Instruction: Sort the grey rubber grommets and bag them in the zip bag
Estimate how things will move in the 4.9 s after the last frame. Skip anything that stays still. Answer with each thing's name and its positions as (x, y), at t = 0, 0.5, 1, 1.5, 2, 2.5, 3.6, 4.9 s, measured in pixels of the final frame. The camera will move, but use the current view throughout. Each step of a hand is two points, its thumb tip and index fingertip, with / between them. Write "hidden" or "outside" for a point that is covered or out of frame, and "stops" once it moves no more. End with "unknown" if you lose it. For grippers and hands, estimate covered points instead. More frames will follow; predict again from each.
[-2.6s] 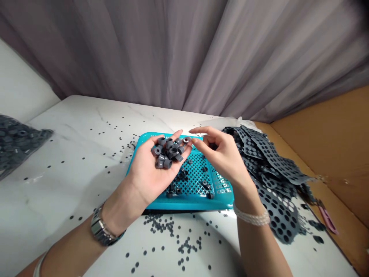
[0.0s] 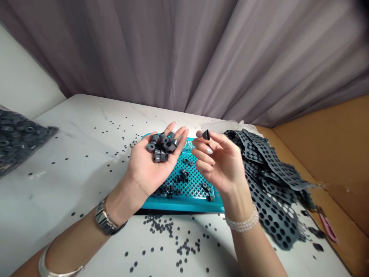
handful of grey rubber grommets: (161, 146) (162, 147) (165, 149) (167, 149) (167, 150) (161, 148) (182, 167) (181, 167)
small bunch of grey rubber grommets: (206, 150) (205, 148) (204, 152) (213, 149) (207, 155) hidden hidden (226, 170)
grey rubber grommet: hidden hidden hidden (183, 144) (187, 144) (210, 132) hidden hidden
left hand: (161, 134)/(171, 123) (162, 135)/(172, 124) (163, 135)/(176, 124) (164, 138)/(174, 128) (165, 139)/(175, 128) (162, 135)/(174, 127) (185, 153)/(191, 144) (185, 153)/(190, 150)
right hand: (208, 133)/(203, 141) (210, 135)/(207, 143) (183, 146)/(184, 148) (192, 141)/(192, 140) (191, 147)/(186, 141) (215, 132)/(218, 147) (199, 158)/(194, 156) (209, 160)/(206, 159)

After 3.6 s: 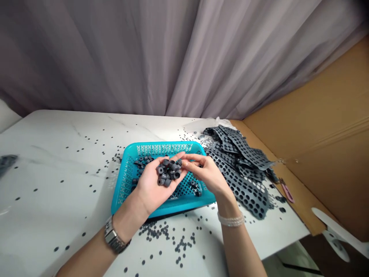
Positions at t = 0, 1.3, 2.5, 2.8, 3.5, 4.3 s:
handful of grey rubber grommets: (169, 172) (168, 172) (167, 170) (166, 171) (161, 169) (162, 168)
small bunch of grey rubber grommets: hidden (207, 167) (205, 170) (204, 171) (193, 174) (193, 174)
grey rubber grommet: hidden (187, 162) (201, 155) (202, 154) hidden hidden
left hand: (169, 158)/(174, 149) (170, 159)/(175, 154) (169, 158)/(180, 153) (168, 157)/(179, 152) (159, 157)/(170, 148) (161, 156)/(172, 148)
right hand: (183, 161)/(178, 160) (192, 161)/(190, 160) (201, 157)/(207, 162) (201, 154)/(199, 159) (173, 172)/(175, 170) (176, 171)/(175, 167)

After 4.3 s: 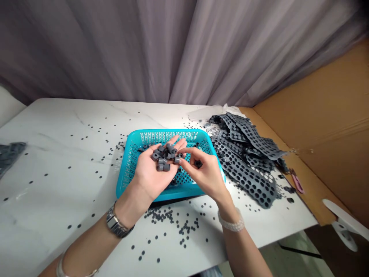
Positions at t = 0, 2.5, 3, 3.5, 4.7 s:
handful of grey rubber grommets: (165, 156) hidden hidden (147, 152) (153, 149)
right hand: (180, 159)/(178, 155) outside unknown

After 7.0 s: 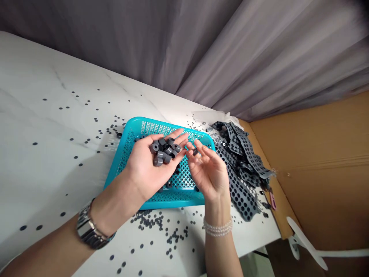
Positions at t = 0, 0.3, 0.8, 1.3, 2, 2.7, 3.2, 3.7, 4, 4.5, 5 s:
handful of grey rubber grommets: (164, 151) (164, 151) (166, 152) (164, 153) (172, 157) (172, 156) (167, 149) (164, 148) (163, 145) (165, 151) (165, 156)
small bunch of grey rubber grommets: hidden (203, 162) (205, 167) (212, 165) (211, 158) hidden hidden hidden hidden (204, 148) (224, 140)
left hand: (167, 137)/(177, 128) (167, 137)/(178, 128) (169, 139)/(181, 130) (170, 139)/(179, 129) (175, 139)/(180, 129) (171, 139)/(177, 130) (168, 131)/(174, 126) (167, 129)/(172, 120) (164, 125)/(171, 117) (168, 129)/(175, 123) (171, 134)/(175, 128)
right hand: (202, 145)/(195, 143) (184, 152)/(184, 144) (183, 154)/(181, 147) (196, 149)/(193, 142) (193, 144)/(190, 138) (210, 144)/(210, 150) (203, 130)/(209, 144) (176, 135)/(176, 134) (181, 135)/(179, 134) (200, 126)/(193, 132) (210, 131)/(206, 130)

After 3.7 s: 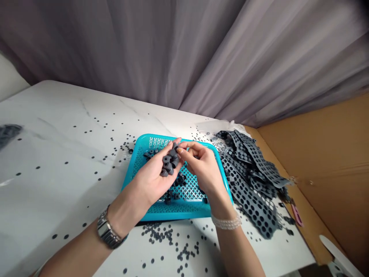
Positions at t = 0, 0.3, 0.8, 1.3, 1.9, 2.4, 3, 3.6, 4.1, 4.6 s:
handful of grey rubber grommets: (170, 161) (168, 159) (171, 163) (171, 169) (171, 167) (168, 163) (175, 171) (172, 169) (171, 169) (165, 164)
small bunch of grey rubber grommets: hidden hidden (206, 159) (226, 150) (243, 155) (203, 166) (212, 163) (212, 158) stops
left hand: (171, 144)/(176, 135) (169, 140)/(175, 132) (172, 143)/(179, 138) (175, 148)/(179, 142) (174, 150)/(184, 144) (175, 147)/(182, 136) (183, 153)/(187, 144) (180, 150)/(185, 143) (178, 149)/(182, 141) (169, 145)/(182, 138)
right hand: (179, 149)/(180, 148) (183, 149)/(182, 148) (200, 140)/(194, 145) (211, 142)/(207, 142) (240, 136)/(228, 141) (182, 162)/(181, 164) (188, 158)/(186, 151) (210, 141)/(204, 149) (192, 148)/(187, 148) (213, 141)/(208, 153)

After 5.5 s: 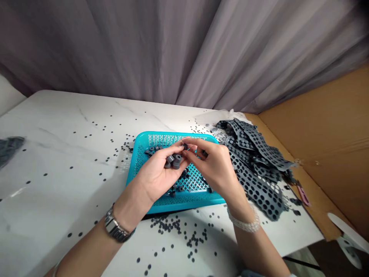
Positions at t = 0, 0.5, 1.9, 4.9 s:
small bunch of grey rubber grommets: (204, 154) hidden (211, 149) hidden
left hand: (184, 149)/(186, 133) (179, 142)/(188, 133) (185, 145)/(187, 137) (182, 143)/(186, 143)
right hand: (189, 150)/(181, 145) (199, 139)/(196, 140) (190, 144)/(187, 138) (186, 129)/(177, 133)

